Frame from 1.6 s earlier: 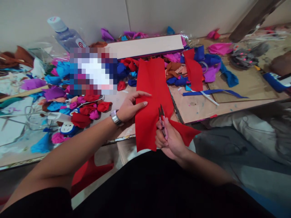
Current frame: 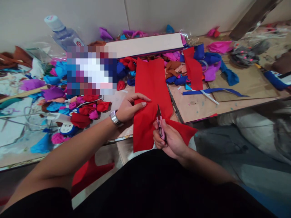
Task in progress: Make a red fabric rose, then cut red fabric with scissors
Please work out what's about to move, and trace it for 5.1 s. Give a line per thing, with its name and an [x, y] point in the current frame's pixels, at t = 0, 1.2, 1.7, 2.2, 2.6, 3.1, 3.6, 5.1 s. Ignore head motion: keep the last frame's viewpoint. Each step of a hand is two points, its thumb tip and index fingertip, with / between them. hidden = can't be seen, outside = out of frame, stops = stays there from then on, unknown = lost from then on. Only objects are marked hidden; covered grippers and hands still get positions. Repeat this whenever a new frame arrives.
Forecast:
left hand: [148, 103]/[149, 102] [148, 104]/[149, 102] [149, 104]/[150, 99] [151, 107]/[152, 97] [151, 110]/[152, 99] [149, 102]/[151, 99] [151, 107]/[152, 98] [153, 112]/[153, 95]
right hand: [161, 117]/[157, 129] [160, 116]/[157, 126] [160, 116]/[157, 127] [161, 117]/[158, 128] [162, 115]/[158, 127] [162, 117]/[152, 124] [160, 119]/[152, 126] [161, 115]/[158, 125]

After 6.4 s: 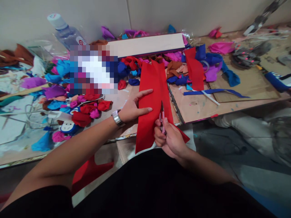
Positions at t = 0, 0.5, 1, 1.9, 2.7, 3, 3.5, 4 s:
left hand: [153, 110]/[153, 91] [153, 111]/[154, 91] [154, 113]/[155, 92] [153, 115]/[156, 93] [152, 104]/[150, 95] [150, 100]/[148, 95] [153, 107]/[152, 94] [153, 109]/[151, 89]

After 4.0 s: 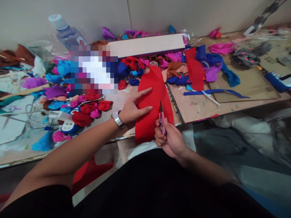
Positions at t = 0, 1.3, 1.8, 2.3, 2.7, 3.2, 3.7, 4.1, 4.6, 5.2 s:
left hand: [153, 110]/[151, 89] [153, 111]/[151, 88] [153, 111]/[150, 88] [153, 110]/[150, 88] [149, 103]/[148, 85] [152, 106]/[150, 92] stops

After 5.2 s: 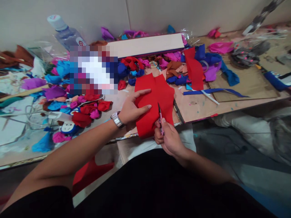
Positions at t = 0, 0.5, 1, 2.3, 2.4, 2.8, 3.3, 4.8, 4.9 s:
left hand: [153, 107]/[150, 91] [154, 109]/[152, 92] [147, 98]/[147, 93] [150, 103]/[148, 92] [151, 104]/[149, 93] [151, 106]/[149, 93] [153, 108]/[148, 95] [154, 112]/[151, 92] [153, 111]/[150, 92]
right hand: [162, 116]/[158, 127] [165, 114]/[159, 125] [163, 116]/[156, 128] [161, 121]/[154, 130] [161, 120]/[154, 130] [158, 119]/[152, 128] [160, 117]/[153, 126] [163, 123]/[155, 132] [162, 122]/[155, 132]

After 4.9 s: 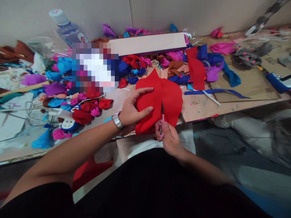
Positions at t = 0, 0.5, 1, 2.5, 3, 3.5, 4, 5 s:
large red fabric sheet: [159, 101] [158, 99] [156, 100] [156, 102] [155, 104] [156, 107] stops
left hand: [155, 110]/[152, 90] [155, 109]/[151, 89] [155, 110]/[153, 91] [151, 105]/[151, 88] [148, 98]/[145, 87] [150, 101]/[149, 91] [152, 102]/[150, 99] [150, 101]/[149, 98]

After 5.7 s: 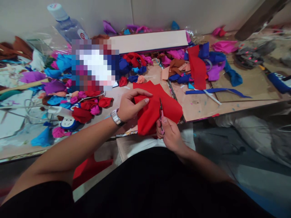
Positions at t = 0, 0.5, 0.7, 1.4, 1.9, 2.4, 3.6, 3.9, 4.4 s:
left hand: [150, 99]/[150, 96] [152, 99]/[149, 89] [153, 100]/[149, 90] [152, 99]/[150, 91] [151, 99]/[150, 91] [152, 100]/[150, 89] [152, 100]/[150, 91] stops

